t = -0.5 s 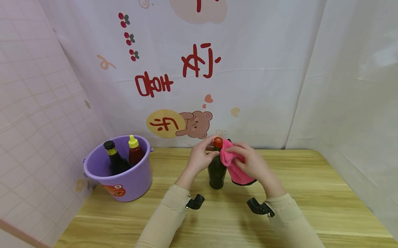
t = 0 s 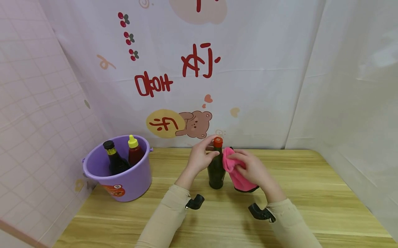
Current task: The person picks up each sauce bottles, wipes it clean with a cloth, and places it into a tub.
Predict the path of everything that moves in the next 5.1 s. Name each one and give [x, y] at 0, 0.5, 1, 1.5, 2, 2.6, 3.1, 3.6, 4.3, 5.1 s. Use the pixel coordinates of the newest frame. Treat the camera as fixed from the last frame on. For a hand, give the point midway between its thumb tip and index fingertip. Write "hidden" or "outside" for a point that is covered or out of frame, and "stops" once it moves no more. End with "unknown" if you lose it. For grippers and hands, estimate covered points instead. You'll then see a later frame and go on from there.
dark green sauce bottle with red cap: [216, 167] [216, 167] [217, 167] [216, 167] [216, 167] [217, 168] [217, 167] [217, 167] [216, 168] [203, 162]
pink cloth: [239, 172] [240, 176] [240, 179] [240, 184] [240, 187] [238, 192] [238, 192] [244, 189] [252, 181] [257, 179]
left hand: [220, 145] [220, 145] [220, 145] [220, 145] [220, 145] [220, 145] [220, 145] [220, 145] [222, 144] [205, 139]
right hand: [232, 163] [234, 166] [235, 171] [235, 175] [234, 179] [231, 185] [231, 186] [237, 181] [247, 172] [253, 169]

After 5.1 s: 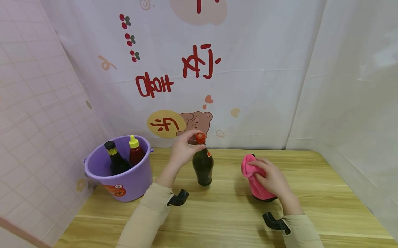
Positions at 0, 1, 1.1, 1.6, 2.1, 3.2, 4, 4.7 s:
dark green sauce bottle with red cap: [203, 163] [149, 139] [141, 136] [110, 134] [111, 152] [118, 164] [118, 165] [112, 162]
pink cloth: [257, 179] [267, 182] [267, 182] [272, 182] [279, 183] [280, 181] [273, 183] [262, 186]
left hand: [205, 140] [137, 109] [127, 104] [92, 103] [99, 129] [112, 154] [113, 143] [151, 147]
right hand: [253, 170] [262, 173] [263, 173] [268, 172] [274, 174] [275, 173] [267, 174] [255, 181]

